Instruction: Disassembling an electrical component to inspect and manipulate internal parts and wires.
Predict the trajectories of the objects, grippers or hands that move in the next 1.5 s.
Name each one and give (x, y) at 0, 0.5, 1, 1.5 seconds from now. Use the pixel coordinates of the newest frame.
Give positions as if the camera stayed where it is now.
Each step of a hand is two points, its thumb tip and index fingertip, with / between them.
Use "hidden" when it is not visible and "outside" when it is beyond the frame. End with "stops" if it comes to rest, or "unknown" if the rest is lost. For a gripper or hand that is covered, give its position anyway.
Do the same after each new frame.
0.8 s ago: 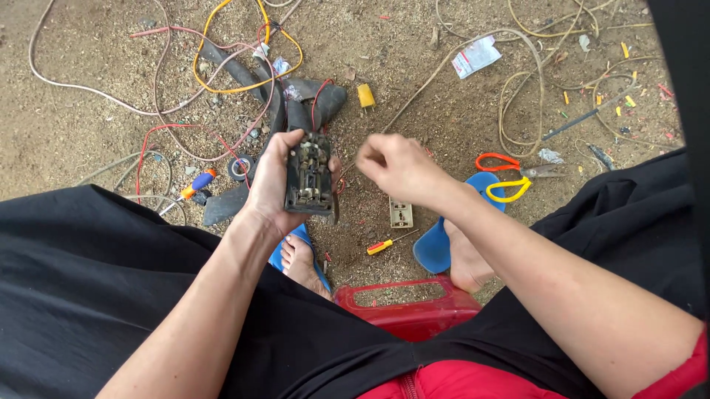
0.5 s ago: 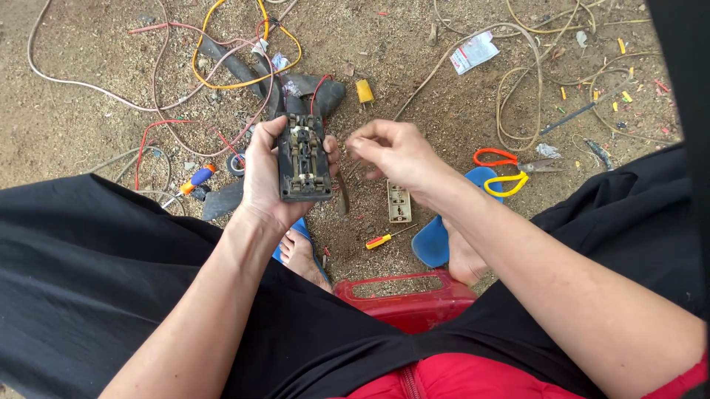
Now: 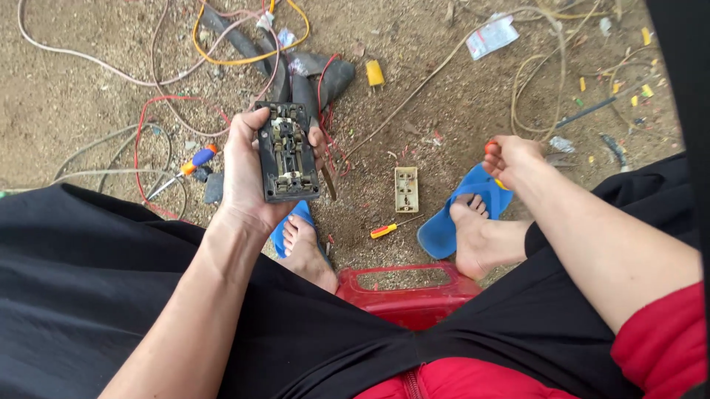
black opened electrical socket block: (287, 152) (303, 141) (285, 134) (220, 126)
left hand: (263, 108)/(304, 120) (285, 102)/(316, 118) (265, 95)/(296, 105) (190, 87)/(227, 93)
right hand: (493, 135)/(487, 144) (447, 170)/(447, 171) (446, 183)/(443, 185) (414, 149)/(417, 159)

